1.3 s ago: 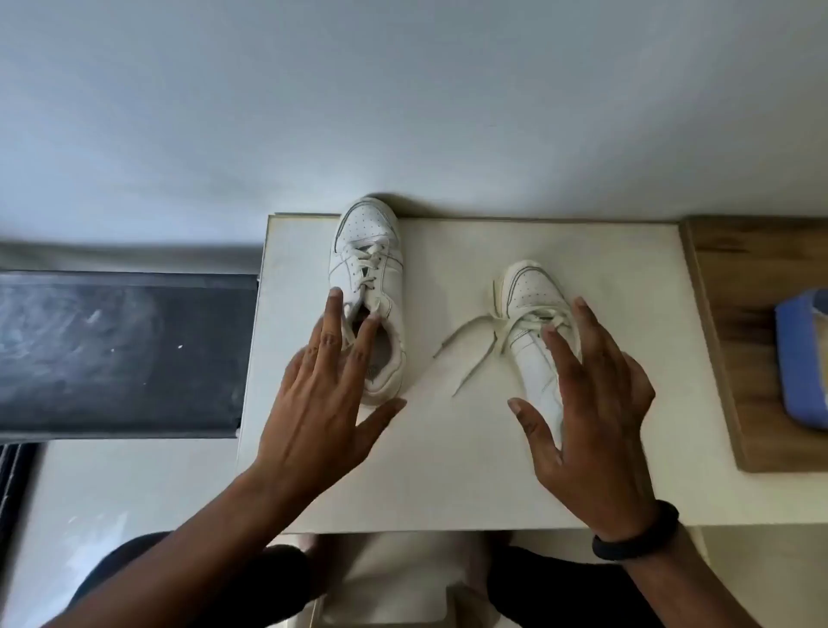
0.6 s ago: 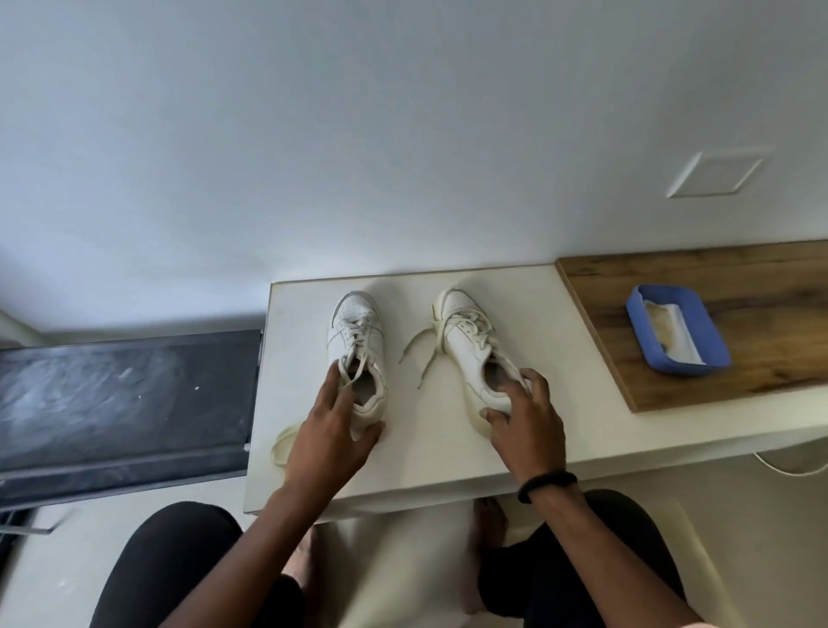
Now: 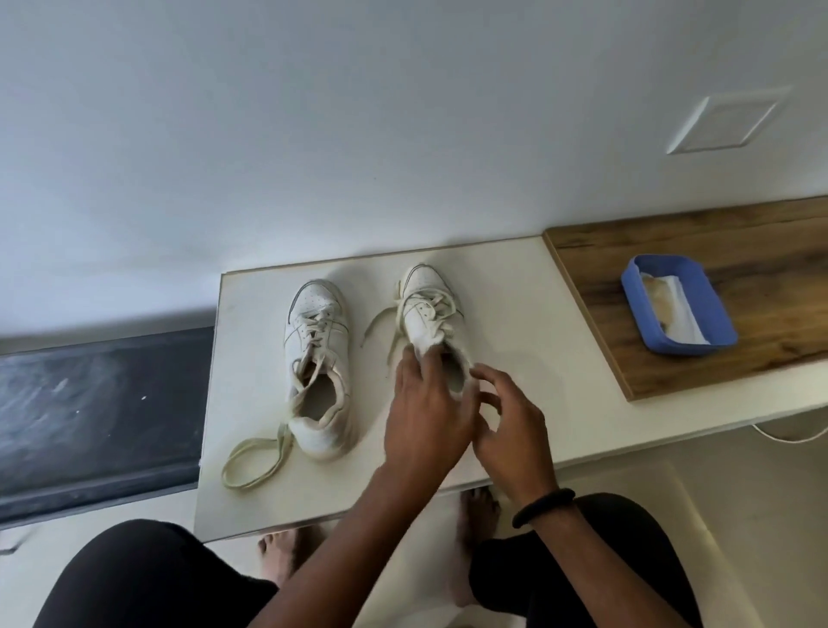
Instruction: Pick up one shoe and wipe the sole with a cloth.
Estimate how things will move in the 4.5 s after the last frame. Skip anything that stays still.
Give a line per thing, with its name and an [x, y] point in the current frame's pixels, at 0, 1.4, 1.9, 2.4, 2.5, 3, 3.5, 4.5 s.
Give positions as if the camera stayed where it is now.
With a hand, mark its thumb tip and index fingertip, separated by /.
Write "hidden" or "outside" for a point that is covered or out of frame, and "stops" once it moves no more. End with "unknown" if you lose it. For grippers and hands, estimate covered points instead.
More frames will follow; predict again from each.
white sneaker with orange-stained sole: [436, 339] [384, 368] [456, 343] [526, 320] [548, 314] [618, 281] [567, 282] [330, 366]
small orange-stained cloth: [661, 302] [661, 302] [661, 302] [661, 302] [661, 302] [656, 295] [659, 270] [380, 403]
left hand: [473, 382]/[441, 340] [388, 395]/[374, 318] unknown
right hand: [467, 408]/[469, 373] [493, 374]/[484, 371] [515, 360]/[504, 357] [711, 319]/[703, 317] [701, 313]/[692, 309] [660, 313]/[658, 303] [672, 277]/[677, 270] [412, 413]/[389, 395]

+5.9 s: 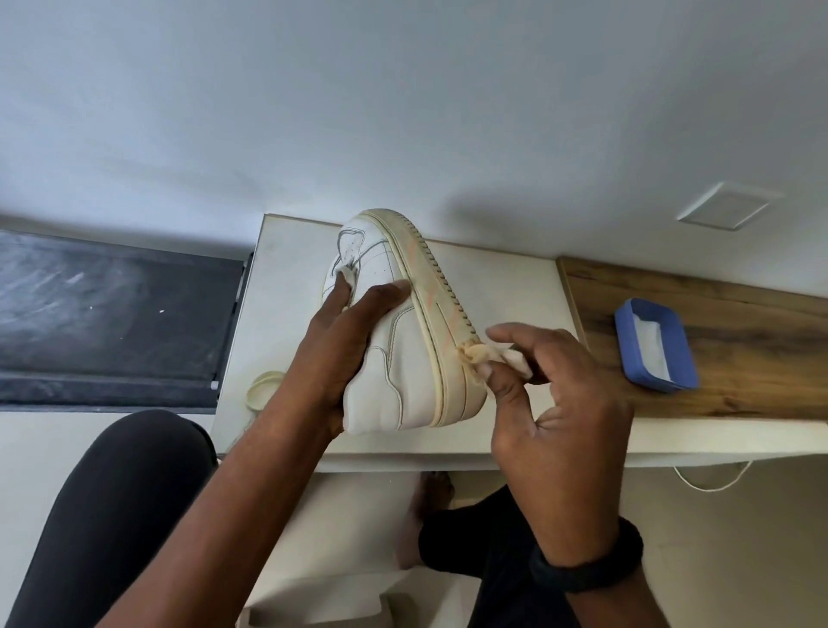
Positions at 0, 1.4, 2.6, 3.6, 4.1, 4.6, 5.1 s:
white sneaker with orange-stained sole: [408, 324] [420, 331] [407, 314] [410, 307] [414, 313] [427, 311] [431, 315]
small orange-stained cloth: [489, 356] [473, 362] [455, 374] [421, 375] [428, 376] [463, 349] [471, 331]
left hand: [406, 287]/[397, 270] [444, 306]/[405, 269] [416, 321]/[393, 259] [431, 319]/[390, 253] [429, 332]/[395, 258] [439, 339]/[407, 260] [443, 345]/[414, 259]
right hand: [481, 362]/[490, 340] [479, 364]/[475, 347] [460, 385]/[461, 368] [435, 376]/[430, 370] [444, 382]/[433, 374] [476, 353]/[478, 339] [485, 336]/[486, 321]

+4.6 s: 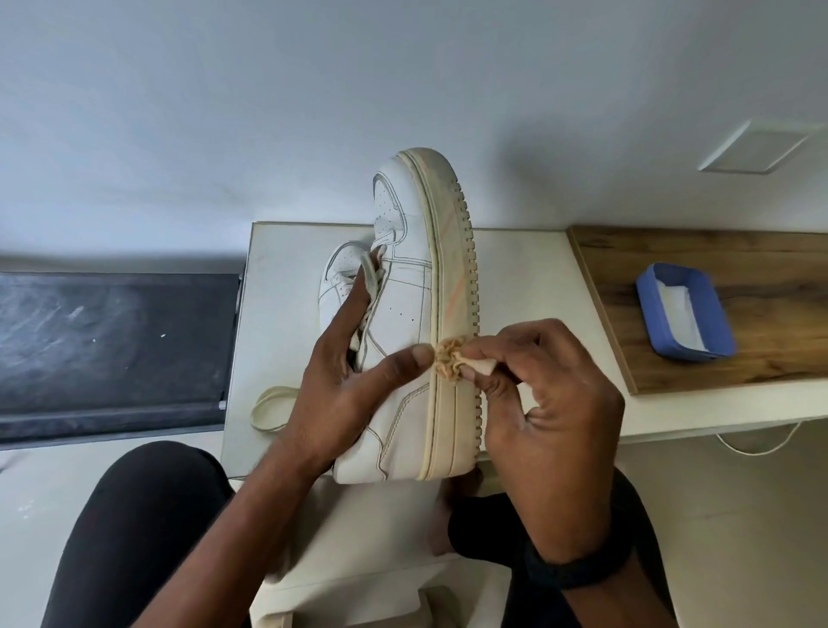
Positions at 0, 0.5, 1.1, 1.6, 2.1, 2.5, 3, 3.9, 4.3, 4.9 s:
white sneaker with orange-stained sole: [417, 317] [420, 322] [406, 338] [411, 343] [418, 347] [424, 353] [406, 360] [410, 361] [395, 356] [404, 368]
small orange-stained cloth: [455, 360] [463, 338] [444, 369] [430, 370] [457, 328] [451, 346] [443, 354] [469, 287] [429, 350] [443, 327]
left hand: [431, 349]/[391, 261] [435, 355]/[397, 261] [431, 353]/[412, 297] [425, 335]/[405, 298] [428, 341]/[410, 299] [458, 390]/[421, 270] [458, 387]/[399, 258] [455, 385]/[405, 262] [455, 381]/[407, 305] [470, 377]/[414, 314]
right hand: [473, 359]/[475, 344] [482, 339]/[481, 323] [466, 363]/[456, 351] [453, 356]/[435, 350] [471, 332]/[469, 315] [483, 340]/[468, 330] [469, 352]/[447, 343] [493, 295]/[479, 278] [454, 355]/[434, 338] [477, 320]/[446, 316]

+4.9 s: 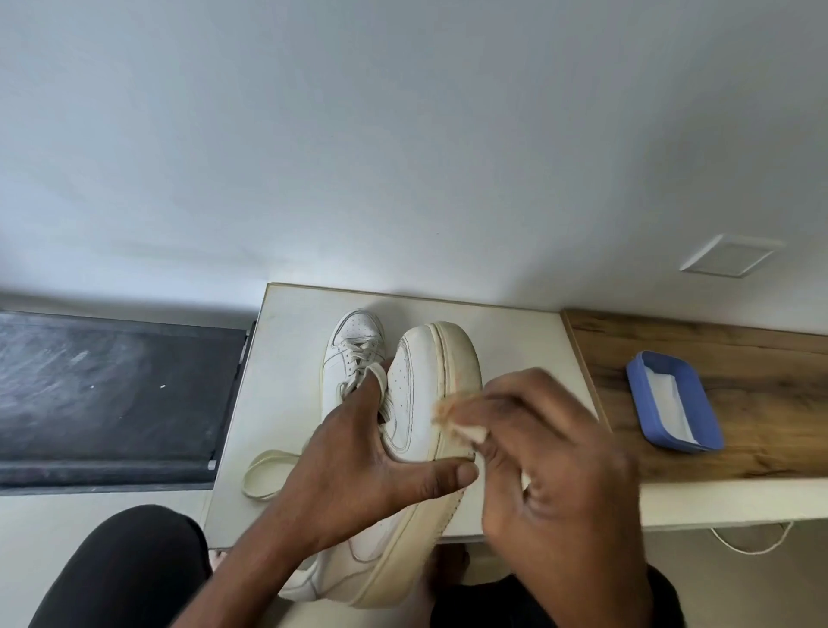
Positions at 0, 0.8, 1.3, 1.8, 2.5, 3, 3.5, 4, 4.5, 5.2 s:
white sneaker with orange-stained sole: [414, 453] [427, 452] [438, 445] [496, 457] [491, 457] [498, 460] [488, 463] [482, 461] [468, 450] [483, 459]
small orange-stained cloth: [455, 420] [456, 433] [450, 448] [550, 442] [575, 421] [571, 493] [587, 492] [586, 443] [590, 495] [631, 596]
left hand: [479, 471]/[424, 398] [495, 493]/[440, 386] [494, 489]/[448, 394] [548, 561]/[503, 397] [543, 549]/[488, 387] [548, 541]/[491, 394] [543, 514]/[490, 388] [535, 507]/[509, 403] [526, 497]/[503, 399] [536, 500]/[528, 417]
right hand: [487, 415]/[460, 411] [493, 422]/[463, 417] [486, 439]/[460, 432] [586, 439]/[558, 430] [601, 417]/[586, 403] [607, 480]/[586, 471] [608, 487]/[594, 474] [605, 430]/[591, 425] [593, 497]/[581, 494] [571, 499]/[560, 544]

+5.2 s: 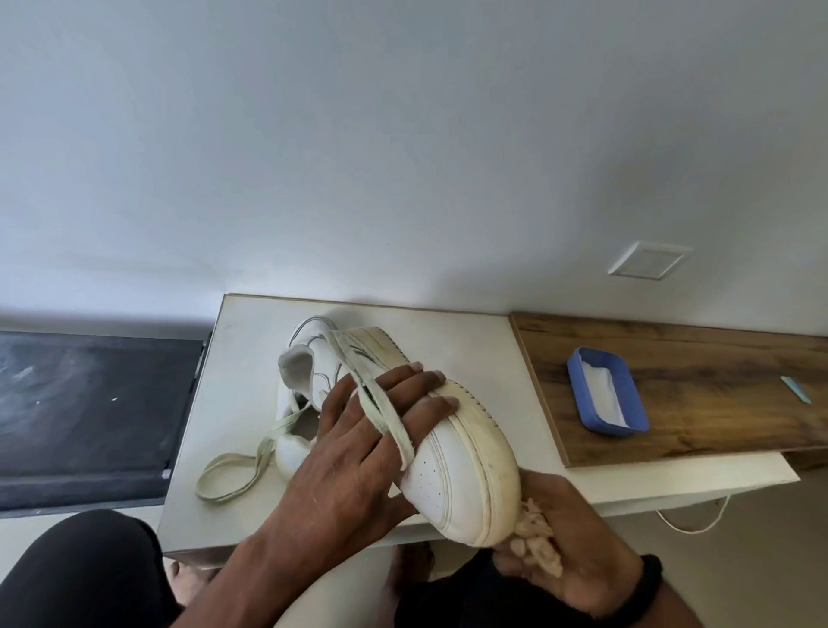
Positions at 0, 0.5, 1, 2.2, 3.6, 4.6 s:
white sneaker with orange-stained sole: [411, 434] [442, 446] [413, 381] [338, 396] [350, 390] [344, 396]
small orange-stained cloth: [534, 539] [563, 514] [494, 522] [360, 493] [395, 483] [372, 495]
left hand: [453, 463]/[445, 392] [464, 486]/[498, 437] [414, 386]/[415, 350] [364, 383]/[340, 372] [353, 372]/[353, 364] [351, 366]/[366, 374]
right hand: [483, 461]/[482, 506] [492, 424]/[437, 451] [435, 421]/[438, 368] [380, 501]/[379, 472] [412, 483]/[395, 458] [386, 483]/[371, 474]

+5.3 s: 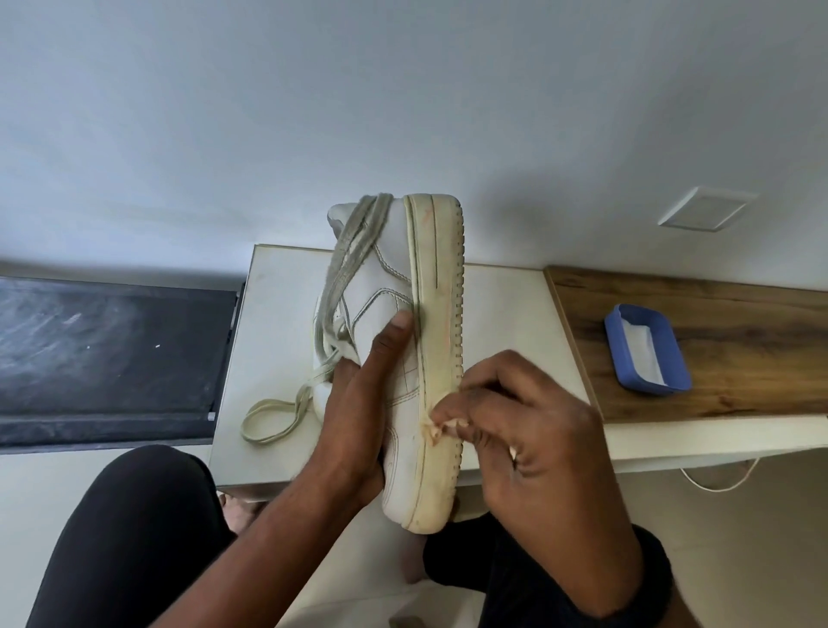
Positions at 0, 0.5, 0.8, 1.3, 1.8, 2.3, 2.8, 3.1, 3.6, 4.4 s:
white sneaker with orange-stained sole: [408, 356] [415, 366] [407, 378] [411, 397] [422, 404] [429, 410] [428, 404] [440, 396] [436, 386] [438, 376]
small orange-stained cloth: [440, 429] [453, 373] [427, 452] [435, 398] [467, 351] [475, 362] [449, 393] [496, 314] [482, 325] [511, 299]
left hand: [404, 318]/[425, 326] [408, 319]/[432, 329] [410, 318]/[419, 317] [412, 324]/[430, 323] [421, 330]/[428, 320] [434, 331]/[429, 320] [436, 338]/[437, 315] [449, 346]/[431, 311] [457, 348]/[440, 316] [476, 369]/[428, 306]
right hand: [451, 413]/[441, 409] [466, 361]/[458, 351] [441, 430]/[420, 435] [451, 388]/[432, 384] [485, 342]/[472, 338] [491, 351]/[478, 347] [464, 387]/[450, 380] [527, 309]/[511, 304] [514, 314]/[490, 304] [537, 308]/[523, 289]

